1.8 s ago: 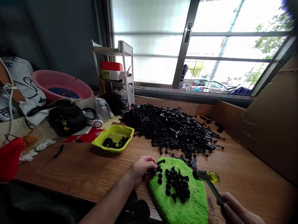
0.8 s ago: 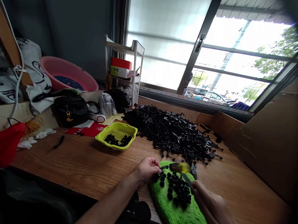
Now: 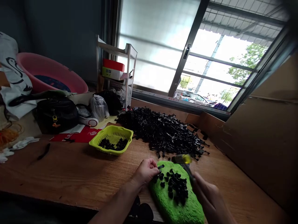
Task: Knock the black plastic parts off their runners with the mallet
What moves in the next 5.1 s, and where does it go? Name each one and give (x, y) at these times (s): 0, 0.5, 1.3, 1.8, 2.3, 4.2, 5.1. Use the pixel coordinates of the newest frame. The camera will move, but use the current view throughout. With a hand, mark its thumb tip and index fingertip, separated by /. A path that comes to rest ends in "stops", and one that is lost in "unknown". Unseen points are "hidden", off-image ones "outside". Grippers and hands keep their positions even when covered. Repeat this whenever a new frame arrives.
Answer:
mallet with yellow and black head: (186, 167) (192, 177) (194, 179) (197, 186) (201, 193) (197, 192) (189, 192)
black plastic runner with parts: (159, 172) (161, 173) (161, 175) (161, 176) (162, 173) (165, 177) (159, 164)
left hand: (159, 171)/(157, 168) (164, 171)/(156, 166) (167, 173)/(159, 165) (166, 173)/(158, 166) (163, 171)/(161, 171) (167, 172)/(165, 176) (161, 166)/(158, 160)
right hand: (186, 184)/(187, 192) (200, 191)/(198, 202) (197, 198)/(195, 206) unknown

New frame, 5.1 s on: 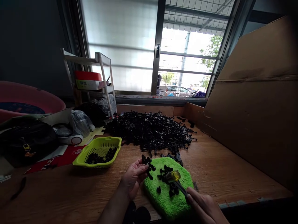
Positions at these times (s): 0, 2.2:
black plastic runner with parts: (148, 165) (153, 172)
left hand: (150, 166)/(147, 161) (157, 172)/(152, 169)
right hand: (188, 196)/(193, 208) (187, 194)/(186, 204)

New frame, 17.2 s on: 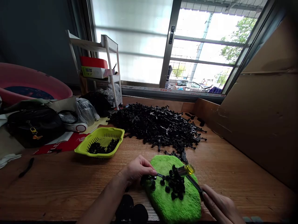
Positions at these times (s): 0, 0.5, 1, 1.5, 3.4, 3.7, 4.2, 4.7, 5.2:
mallet with yellow and black head: hidden hidden (182, 173) (194, 170) (211, 176) (204, 181) (192, 186) (196, 187) (190, 185)
black plastic runner with parts: (154, 179) (154, 178) (154, 178) (149, 164) (158, 170) stops
left hand: (159, 173)/(157, 175) (159, 174)/(157, 175) (158, 174)/(157, 176) (153, 157)/(153, 161) (165, 173)/(161, 169) stops

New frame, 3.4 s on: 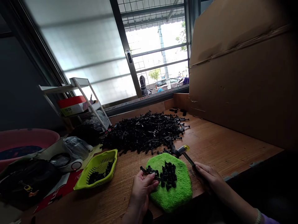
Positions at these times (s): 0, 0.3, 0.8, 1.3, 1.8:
mallet with yellow and black head: (187, 157) (179, 164) (172, 172) (177, 172) (171, 173)
right hand: (197, 166)/(197, 175) (189, 177)/(190, 186) (185, 177)/(190, 187) (190, 180)/(193, 191) (186, 176)/(191, 185)

